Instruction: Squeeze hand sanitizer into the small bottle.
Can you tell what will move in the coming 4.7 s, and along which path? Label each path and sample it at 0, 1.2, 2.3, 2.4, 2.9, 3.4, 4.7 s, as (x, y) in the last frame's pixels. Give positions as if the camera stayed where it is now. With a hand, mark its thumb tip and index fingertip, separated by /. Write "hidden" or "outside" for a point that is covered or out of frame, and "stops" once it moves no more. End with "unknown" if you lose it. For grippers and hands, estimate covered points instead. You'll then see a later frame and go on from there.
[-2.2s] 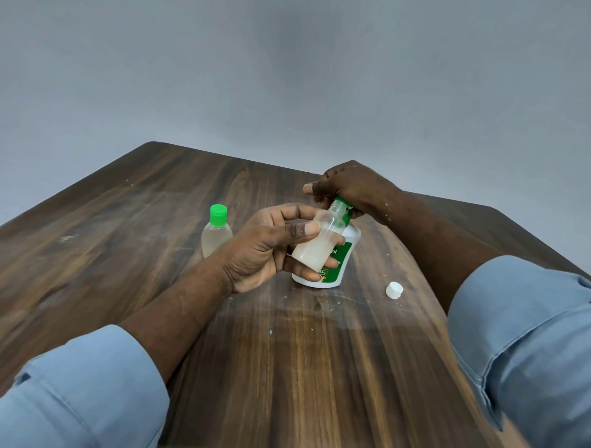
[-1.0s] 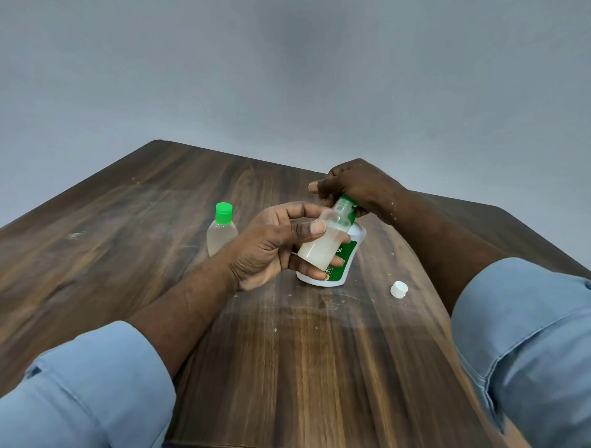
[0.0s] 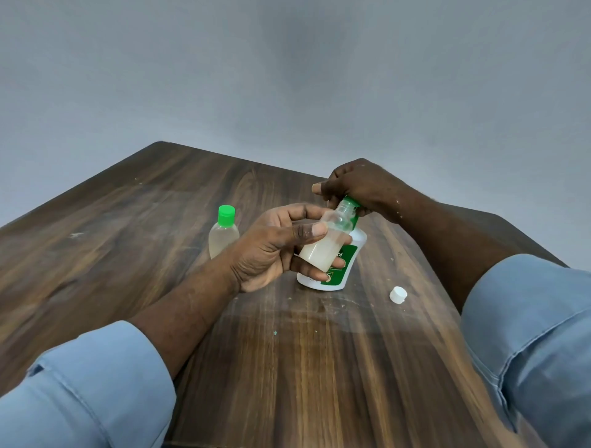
right hand: (312, 186)/(327, 201) (315, 185)/(326, 200) (318, 193)/(326, 201) (318, 192)/(326, 203) (321, 192)/(325, 201) (306, 157)/(322, 181) (302, 173)/(319, 187)

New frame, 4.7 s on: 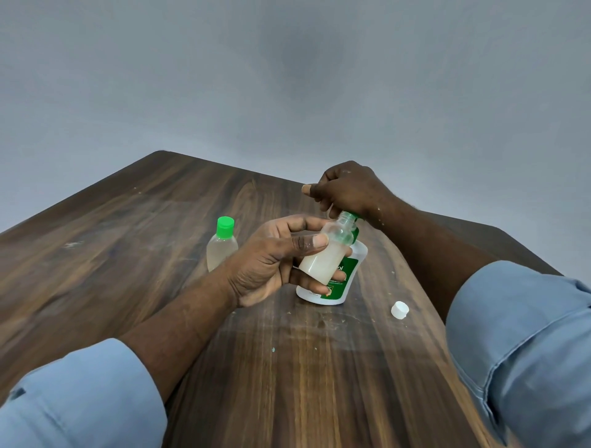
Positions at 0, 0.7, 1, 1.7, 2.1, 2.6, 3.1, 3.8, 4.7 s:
left hand: (323, 241)/(338, 230) (323, 242)/(338, 232) (324, 246)/(338, 235) (323, 247)/(338, 236) (331, 242)/(340, 231) (325, 245)/(338, 234) (327, 248)/(337, 236) (334, 249)/(338, 237) (333, 248)/(339, 235)

